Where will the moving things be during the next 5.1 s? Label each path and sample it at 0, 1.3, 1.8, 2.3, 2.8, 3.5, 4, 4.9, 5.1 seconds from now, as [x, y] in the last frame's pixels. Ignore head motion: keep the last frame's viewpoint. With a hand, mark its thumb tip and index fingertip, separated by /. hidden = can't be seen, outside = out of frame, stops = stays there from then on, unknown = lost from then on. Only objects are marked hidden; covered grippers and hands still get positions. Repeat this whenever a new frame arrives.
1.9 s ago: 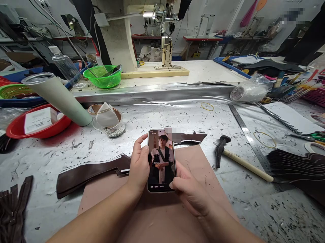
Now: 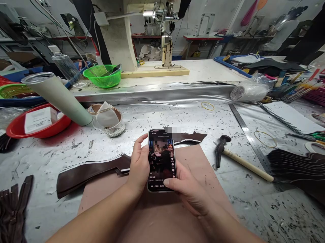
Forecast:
right hand: [162, 182]/[158, 157] [165, 184]/[157, 159] [169, 186]/[157, 158] [171, 186]/[158, 158] [169, 163]/[159, 153] [165, 183]/[157, 158] [168, 179]/[158, 158] [165, 182]/[158, 158] [167, 186]/[158, 159]

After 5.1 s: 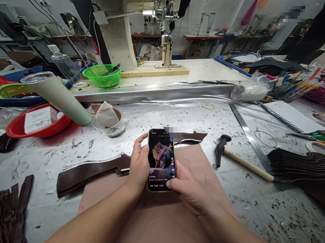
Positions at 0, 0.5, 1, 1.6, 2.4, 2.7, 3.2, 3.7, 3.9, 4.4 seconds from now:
right hand: [167, 185]/[158, 159] [166, 185]/[156, 158] [165, 184]/[157, 157] [169, 161]/[160, 152] [163, 182]/[157, 155] [170, 183]/[158, 157] [169, 184]/[158, 162] [167, 185]/[158, 159] [163, 184]/[158, 159] [171, 186]/[159, 159]

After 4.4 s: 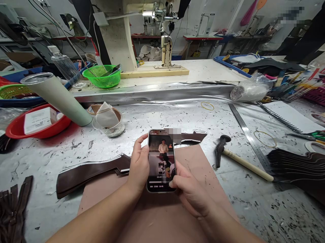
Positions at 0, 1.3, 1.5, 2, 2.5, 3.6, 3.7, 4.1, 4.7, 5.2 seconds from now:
right hand: [170, 186]/[158, 160] [167, 186]/[157, 159] [170, 188]/[157, 158] [164, 186]/[157, 156] [162, 186]/[157, 155] [161, 185]/[157, 161] [161, 185]/[157, 161] [163, 186]/[157, 160] [169, 188]/[156, 154] [168, 187]/[156, 156]

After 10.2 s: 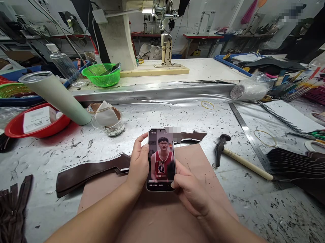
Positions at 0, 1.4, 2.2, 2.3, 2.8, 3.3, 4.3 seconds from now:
right hand: [172, 186]/[158, 159] [167, 185]/[157, 159] [169, 186]/[159, 162] [167, 185]/[160, 163] [170, 186]/[159, 163] [163, 184]/[157, 159] [171, 186]/[159, 157]

